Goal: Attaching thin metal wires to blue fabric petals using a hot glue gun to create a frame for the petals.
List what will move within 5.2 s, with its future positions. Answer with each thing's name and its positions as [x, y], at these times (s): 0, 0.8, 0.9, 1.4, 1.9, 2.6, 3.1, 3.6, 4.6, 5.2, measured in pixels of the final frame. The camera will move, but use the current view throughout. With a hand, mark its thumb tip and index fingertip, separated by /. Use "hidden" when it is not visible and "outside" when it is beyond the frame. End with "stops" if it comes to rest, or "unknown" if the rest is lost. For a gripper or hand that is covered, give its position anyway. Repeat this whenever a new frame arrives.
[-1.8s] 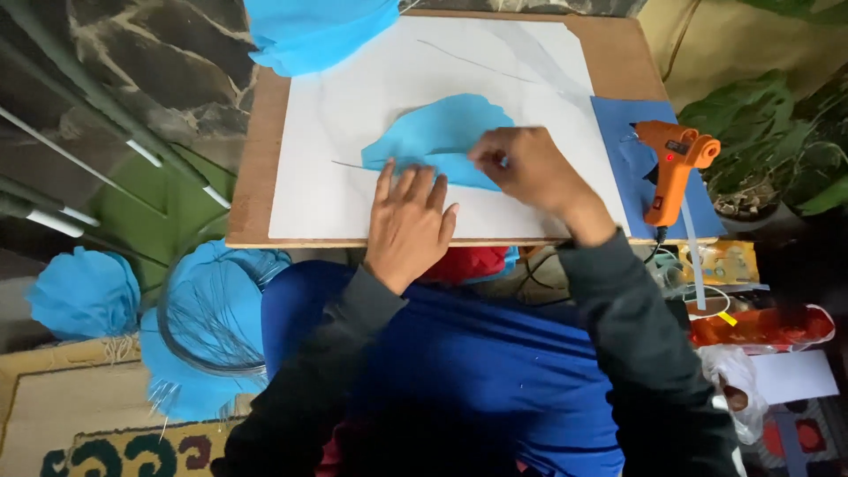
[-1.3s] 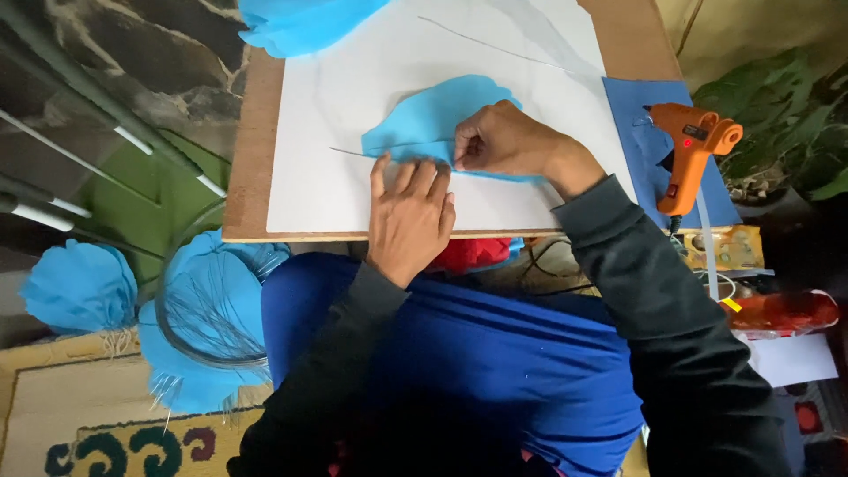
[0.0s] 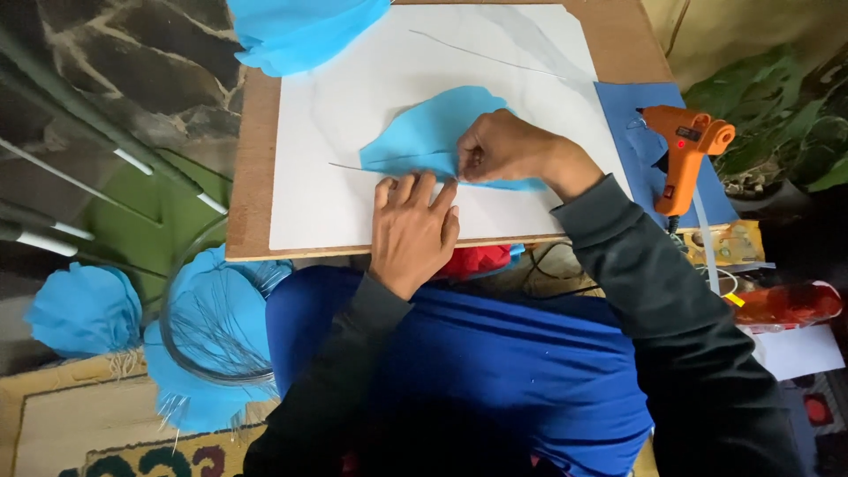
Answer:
blue fabric petal with a wire rib: [435, 133] [439, 135] [437, 135] [439, 136] [440, 135] [441, 134] [448, 138] [443, 140] [429, 134] [451, 126]
left hand: [455, 204]/[455, 181] [471, 208]/[467, 180] [471, 210]/[466, 180] [475, 212]/[470, 181] [475, 214]/[472, 182] [477, 215]/[475, 182] [482, 220]/[480, 186] [480, 221]/[479, 186] [446, 220]/[421, 176] [381, 179]/[402, 151]
right hand: [467, 174]/[469, 177] [478, 177]/[479, 180] [478, 178]/[478, 179] [483, 178]/[485, 182] [490, 177]/[492, 183] [497, 181]/[498, 185] [508, 186]/[507, 189] [510, 186]/[505, 191] [464, 178]/[460, 147] [439, 185]/[419, 162]

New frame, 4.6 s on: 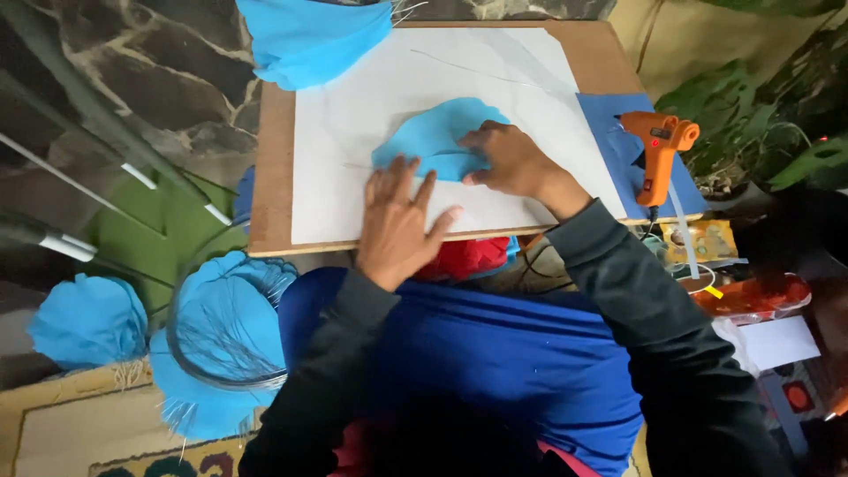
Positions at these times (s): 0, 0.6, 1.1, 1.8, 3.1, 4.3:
blue fabric petal with a wire rib: [437, 138] [457, 130] [461, 141] [460, 149] [462, 157] [459, 158]
left hand: [456, 213]/[432, 174] [394, 179]/[413, 153] [378, 178]/[410, 173] [422, 210]/[425, 174] [457, 227]/[466, 186] [460, 220]/[462, 179]
right hand: [468, 178]/[463, 150] [447, 183]/[429, 163] [457, 192]/[428, 182] [458, 205]/[436, 195] [481, 226]/[474, 194] [513, 237]/[515, 200]

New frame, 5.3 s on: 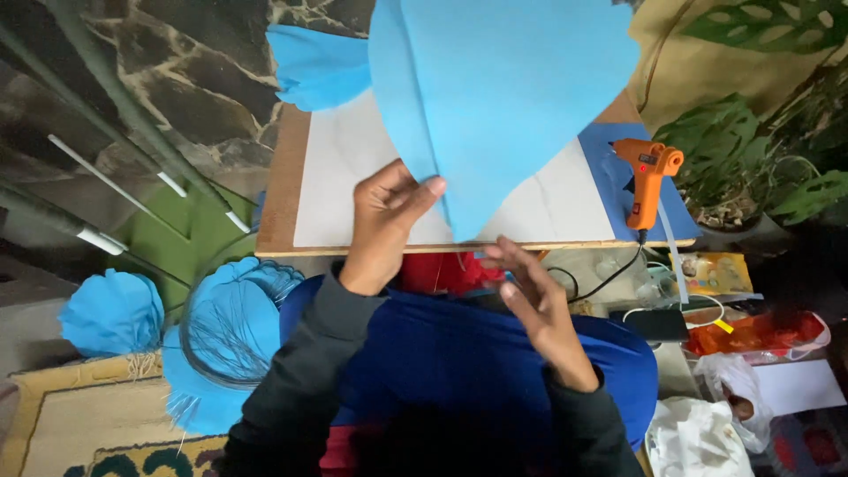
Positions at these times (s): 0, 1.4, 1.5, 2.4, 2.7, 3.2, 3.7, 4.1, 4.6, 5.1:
blue fabric petal with a wire rib: [490, 86] [395, 166] [392, 169] [408, 157] [404, 167] stops
thin metal wire: [461, 91] [461, 91] [464, 90] [459, 145] [457, 166] [461, 172] [492, 216] [457, 273] [446, 276] [445, 279]
left hand: [446, 185]/[443, 176] [407, 199]/[410, 171] [433, 204]/[431, 178] [400, 191]/[418, 168] [387, 187]/[396, 166] [379, 200]/[394, 185] [417, 248]/[430, 232] [401, 241]/[402, 219] [387, 234]/[387, 214] [384, 231]/[385, 215]
right hand: [502, 282]/[500, 238] [518, 126]/[508, 107] [518, 109]/[514, 91] [528, 146]/[536, 134] [516, 170]/[517, 166] [483, 250]/[473, 238] [548, 290]/[556, 278] [558, 335]/[556, 318] [549, 344]/[546, 326] [543, 351]/[541, 329]

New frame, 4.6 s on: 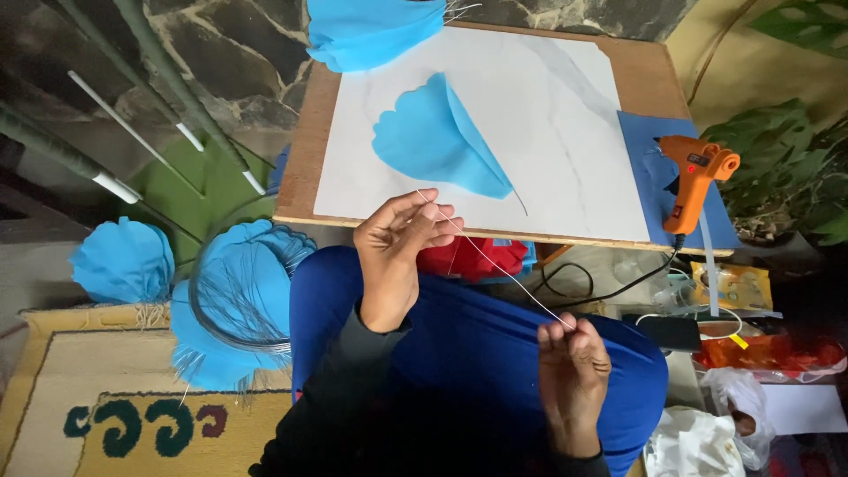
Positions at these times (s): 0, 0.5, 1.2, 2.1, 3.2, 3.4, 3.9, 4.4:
thin metal wire: [492, 262] [491, 266] [528, 257] [590, 234] [612, 341] [606, 341] [610, 341] [619, 350]
left hand: [432, 212]/[432, 192] [429, 210]/[429, 193] [413, 212]/[411, 210] [541, 314]/[546, 307] [550, 403]/[553, 407] stops
right hand: [583, 342]/[580, 323] [576, 349]/[576, 327] [535, 285]/[553, 255] [544, 286]/[544, 286] [656, 290]/[651, 268] [649, 286]/[651, 261] [653, 288]/[653, 266] [674, 297]/[672, 282]

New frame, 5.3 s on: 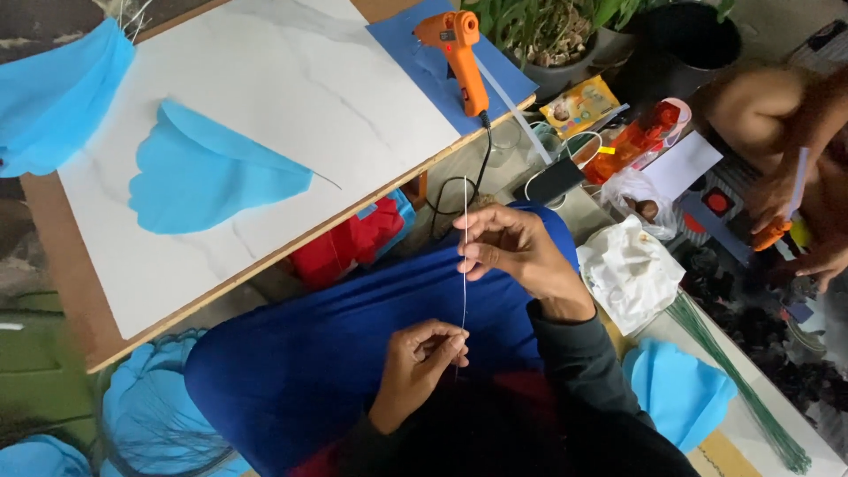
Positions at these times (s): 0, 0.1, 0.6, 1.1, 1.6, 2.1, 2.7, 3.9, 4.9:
blue fabric petal with a wire rib: [207, 171] [207, 171] [207, 171] [207, 171] [207, 171] [207, 171] [207, 171] [253, 110] [252, 143]
thin metal wire: [465, 281] [464, 281] [468, 286] [470, 280] [472, 235] [464, 234] [447, 245] [525, 228] [520, 254]
left hand: [460, 341]/[468, 339] [462, 341]/[467, 339] [465, 350]/[472, 350] [463, 347]/[471, 348] [433, 319]/[437, 308] [447, 317]/[446, 305] [441, 305]/[445, 302] [246, 183]/[236, 116] [208, 210]/[199, 161]
right hand: [466, 251]/[458, 224] [466, 251]/[458, 225] [475, 230]/[468, 205] [476, 204]/[470, 182] [490, 163]/[491, 145] [473, 172]/[475, 151] [452, 188]/[450, 173] [513, 268]/[507, 261] [567, 262]/[582, 259]

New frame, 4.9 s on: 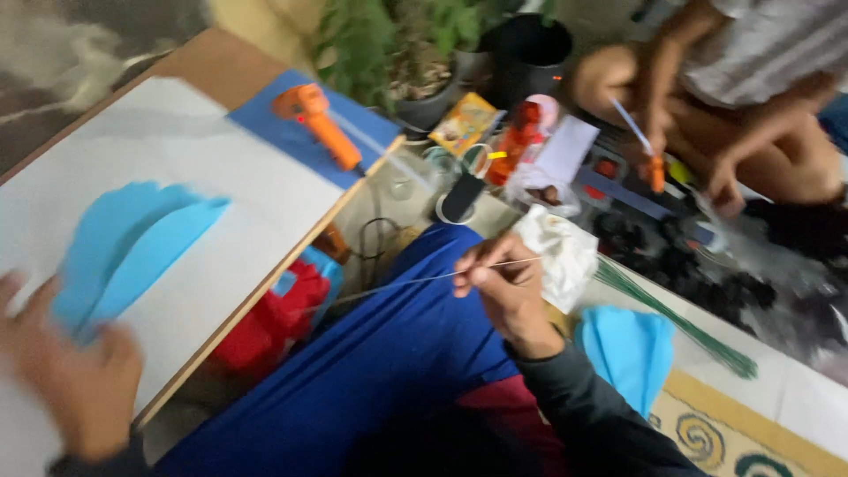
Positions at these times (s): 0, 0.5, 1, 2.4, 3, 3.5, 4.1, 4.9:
blue fabric petal with a wire rib: [132, 252] [142, 236] [142, 236] [144, 283] [144, 297] stops
thin metal wire: [431, 278] [304, 388] [265, 405] [107, 297] [93, 297] [98, 299] [105, 300] [110, 294]
left hand: [106, 332]/[77, 287] [273, 400]/[286, 378] [298, 401]/[290, 376] [151, 319]/[148, 305] [153, 342]/[145, 314] [152, 338]/[108, 306] stops
right hand: [474, 273]/[487, 266] [359, 384]/[369, 374] [359, 349]/[350, 349] [187, 265]/[172, 263] [169, 259]/[154, 267] [176, 251]/[162, 266] [184, 252]/[172, 268] [187, 245]/[172, 261]

